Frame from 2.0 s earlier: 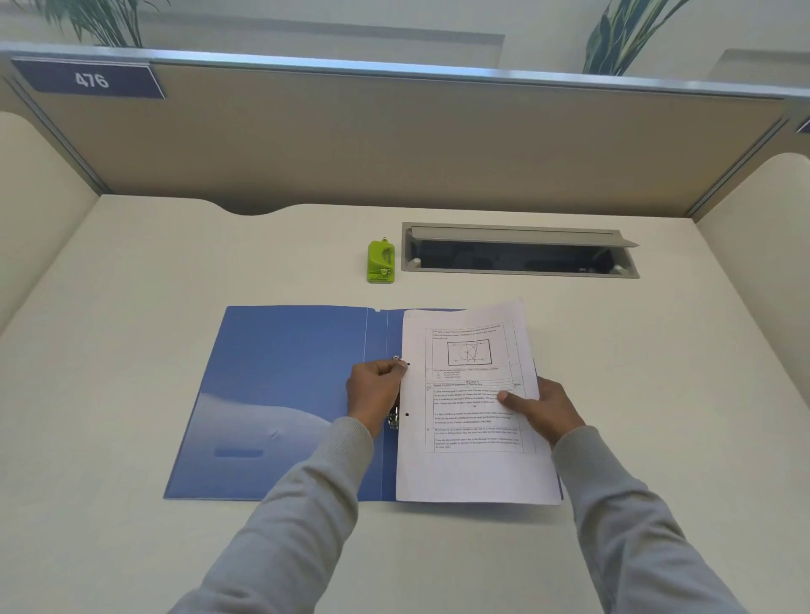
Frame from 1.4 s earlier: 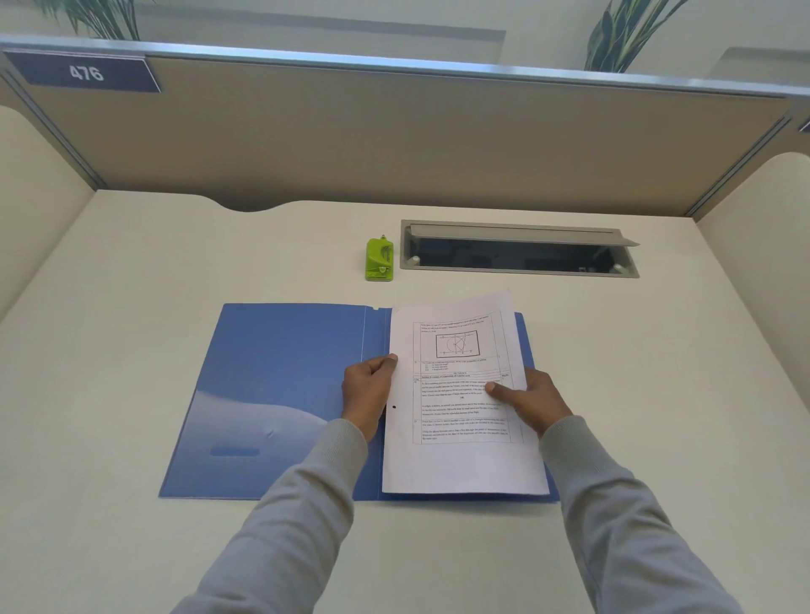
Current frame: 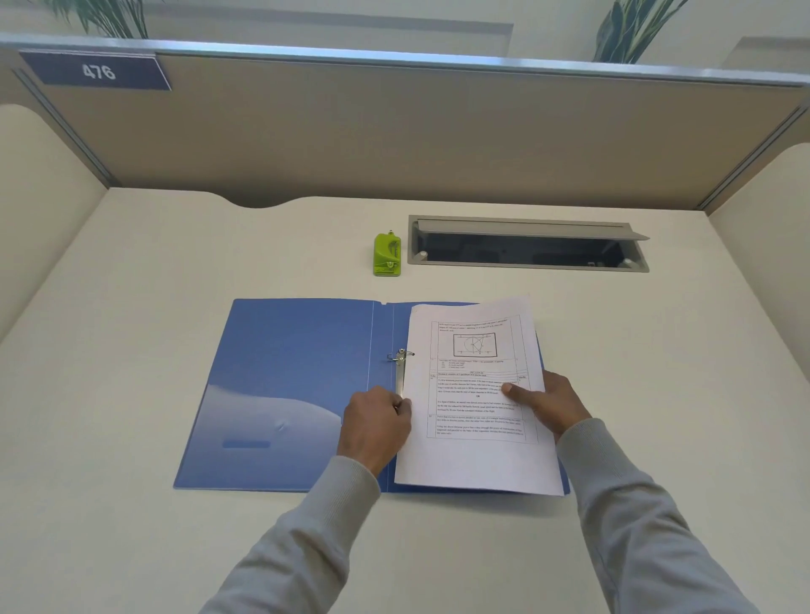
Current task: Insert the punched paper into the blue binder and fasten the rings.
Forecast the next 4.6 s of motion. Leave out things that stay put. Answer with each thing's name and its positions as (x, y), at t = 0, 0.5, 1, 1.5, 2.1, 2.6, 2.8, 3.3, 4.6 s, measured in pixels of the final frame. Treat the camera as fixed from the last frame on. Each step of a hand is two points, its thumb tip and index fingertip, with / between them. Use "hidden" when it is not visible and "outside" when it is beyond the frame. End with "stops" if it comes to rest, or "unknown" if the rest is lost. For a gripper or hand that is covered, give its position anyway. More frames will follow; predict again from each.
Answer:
blue ring binder: (352, 384) (352, 384) (352, 384) (352, 384) (352, 384) (352, 384) (352, 384) (352, 384) (327, 382)
left hand: (402, 397)/(400, 427) (403, 399)/(407, 406) (397, 392)/(397, 397) (406, 400)/(404, 405) (408, 402)/(411, 365) (410, 404)/(410, 363) (410, 405)/(410, 374) (416, 407)/(410, 364) (391, 358)/(391, 353)
right hand: (500, 386)/(506, 374) (499, 394)/(504, 378) (500, 394)/(503, 376) (504, 393)/(510, 377) (513, 400)/(521, 392) (517, 398)/(528, 392) (515, 399)/(525, 393) (508, 396)/(534, 384) (420, 364)/(414, 361)

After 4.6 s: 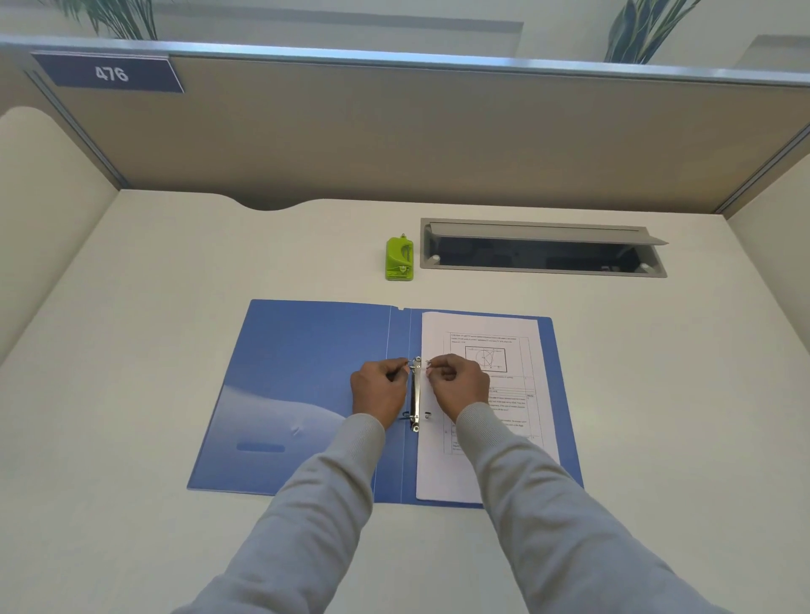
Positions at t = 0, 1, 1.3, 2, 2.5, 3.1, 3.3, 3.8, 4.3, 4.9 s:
blue ring binder: (344, 392) (346, 388) (344, 389) (368, 422) (368, 422) (368, 422) (375, 427) (370, 437) (379, 461) (430, 465)
left hand: (405, 365)/(405, 359) (413, 370)/(413, 364) (408, 372)/(408, 358) (414, 380)/(416, 383) (312, 360)/(310, 360) (254, 379)/(216, 374) (246, 377)/(223, 377) (209, 361)/(210, 353) (229, 321)/(232, 315) (398, 313)/(404, 308)
right hand: (434, 371)/(428, 368) (427, 369)/(423, 367) (437, 374)/(433, 364) (474, 388)/(475, 381) (535, 393)/(551, 386) (548, 398)/(561, 410) (553, 397)/(557, 412) (561, 391)/(572, 384) (560, 398)/(570, 390) (561, 394)/(567, 381)

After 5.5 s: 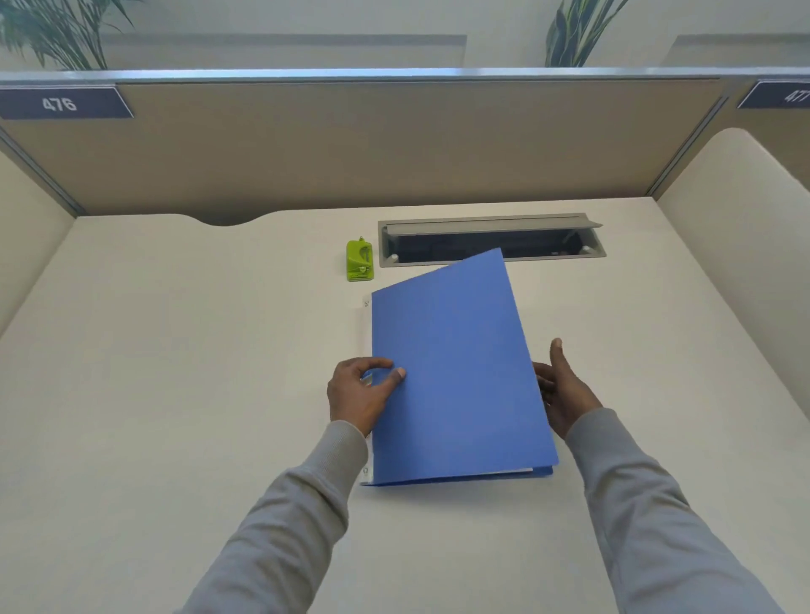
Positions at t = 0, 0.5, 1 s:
blue ring binder: (453, 376) (458, 384) (428, 378)
left hand: (404, 369)/(392, 364) (407, 376)/(376, 374) (373, 368)/(350, 365)
right hand: (550, 342)/(511, 368) (520, 392)/(524, 375) (502, 389)/(491, 361)

